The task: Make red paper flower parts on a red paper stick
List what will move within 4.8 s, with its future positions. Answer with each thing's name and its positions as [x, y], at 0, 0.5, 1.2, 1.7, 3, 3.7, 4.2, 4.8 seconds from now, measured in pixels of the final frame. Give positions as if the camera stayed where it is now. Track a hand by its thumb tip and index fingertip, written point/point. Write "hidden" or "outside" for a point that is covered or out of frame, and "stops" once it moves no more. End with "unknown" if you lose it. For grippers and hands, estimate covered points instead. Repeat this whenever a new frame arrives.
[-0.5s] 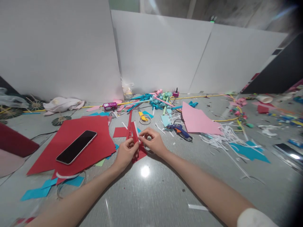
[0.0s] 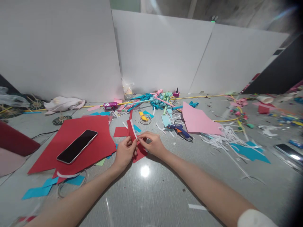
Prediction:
short red paper strip: [132, 131] [135, 131] [137, 131] [136, 132] [124, 131] [130, 132] [138, 136] [137, 136]
white tape backing strip: [134, 130] [136, 131] hidden hidden [145, 142] hidden hidden hidden
left hand: [139, 139]/[135, 145] [139, 141]/[136, 146] [139, 142]/[137, 148] [139, 141]/[137, 147] [122, 137]/[122, 144] [126, 138]/[126, 146] [130, 139]/[130, 149] [139, 139]/[138, 135]
right hand: [140, 140]/[137, 140] [139, 140]/[136, 142] [139, 142]/[137, 142] [139, 142]/[138, 143] [152, 127]/[152, 129] [140, 138]/[139, 133] [140, 139]/[141, 130] [141, 135]/[142, 132]

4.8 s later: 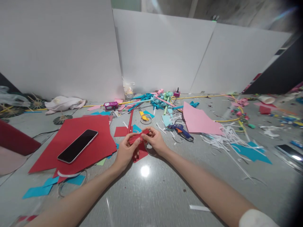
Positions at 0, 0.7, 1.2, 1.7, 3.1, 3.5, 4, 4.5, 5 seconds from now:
short red paper strip: [138, 136] [138, 136] [138, 136] [138, 138] [144, 138] stops
left hand: [140, 139]/[139, 135] [139, 138]/[140, 139] [138, 137]/[140, 141] [138, 137]/[140, 141] [141, 139]/[140, 149] [140, 139]/[140, 148] [142, 139]/[141, 148] [141, 140]/[139, 152] [141, 140]/[139, 152]
right hand: [142, 135]/[142, 131] [141, 134]/[141, 136] [142, 134]/[142, 137] [142, 134]/[143, 139] [149, 127]/[148, 140] [148, 128]/[145, 137] [142, 133]/[143, 143] [145, 130]/[146, 141] [146, 130]/[144, 137]

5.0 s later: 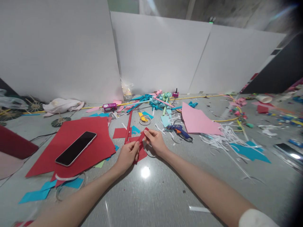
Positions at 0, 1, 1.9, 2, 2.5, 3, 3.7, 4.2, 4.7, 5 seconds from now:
short red paper strip: [141, 139] [142, 138] [137, 137] [138, 135] [135, 139] stops
left hand: [140, 141]/[137, 153] [140, 142]/[137, 153] [142, 153]/[139, 162] [132, 145]/[134, 146] [125, 143]/[124, 139] [128, 140]/[125, 138] [129, 138]/[129, 139] [131, 138]/[129, 138] [126, 139]/[124, 139] [125, 139]/[124, 139]

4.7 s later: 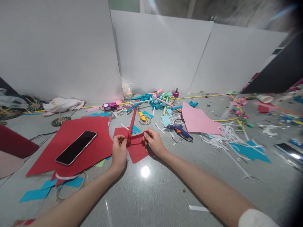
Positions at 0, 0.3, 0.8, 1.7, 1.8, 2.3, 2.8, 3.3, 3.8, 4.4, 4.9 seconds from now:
red paper stick: [132, 124] [133, 124] [134, 124] [137, 122] stops
left hand: [126, 139]/[124, 138] [126, 139]/[124, 138] [125, 139]/[124, 138] [130, 138]/[129, 138] [130, 138]/[129, 138] [130, 137]/[125, 137] [130, 137]/[124, 137] [135, 138]/[135, 137] [134, 138]/[135, 137] [135, 140]/[141, 134] [138, 141]/[142, 135]
right hand: [144, 133]/[143, 136] [144, 133]/[143, 135] [144, 132]/[143, 135] [144, 132]/[143, 135] [144, 132]/[142, 134] [140, 138]/[140, 137] [139, 143]/[136, 142] [136, 146]/[135, 143] [137, 141]/[134, 141] [138, 139]/[138, 141] [138, 137]/[140, 141]

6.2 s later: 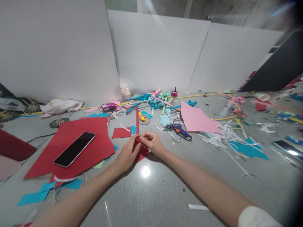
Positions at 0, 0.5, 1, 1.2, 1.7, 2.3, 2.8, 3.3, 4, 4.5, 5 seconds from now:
blue hot glue gun: [179, 131] [179, 131] [174, 128] [175, 127] [180, 122] [182, 120] [183, 120] [183, 120] [188, 121] stops
right hand: [139, 138]/[141, 142] [141, 136]/[141, 142] [178, 125]/[180, 122] [177, 131]/[182, 130] [177, 126]/[183, 124] [178, 123]/[181, 126] [181, 121]/[182, 126] [178, 122]/[181, 126] [179, 122]/[183, 127] [179, 124]/[183, 127] [181, 125]/[183, 126]

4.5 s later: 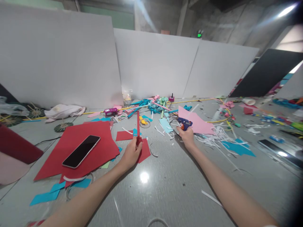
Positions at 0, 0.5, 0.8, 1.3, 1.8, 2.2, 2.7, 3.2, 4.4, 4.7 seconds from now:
blue hot glue gun: [185, 123] [186, 123] [185, 123] [184, 122] [163, 128] [161, 130] [159, 132] stops
left hand: [141, 142]/[142, 142] [142, 142]/[142, 140] [142, 142]/[142, 140] [140, 141]/[137, 133] [137, 140]/[133, 138] [142, 143]/[142, 143] [140, 141]/[139, 145] stops
right hand: [177, 126]/[181, 129] [179, 127]/[181, 128] [178, 127]/[179, 128] [180, 123]/[179, 128] [159, 132]/[162, 134] [158, 136]/[161, 137] [157, 139]/[160, 140] stops

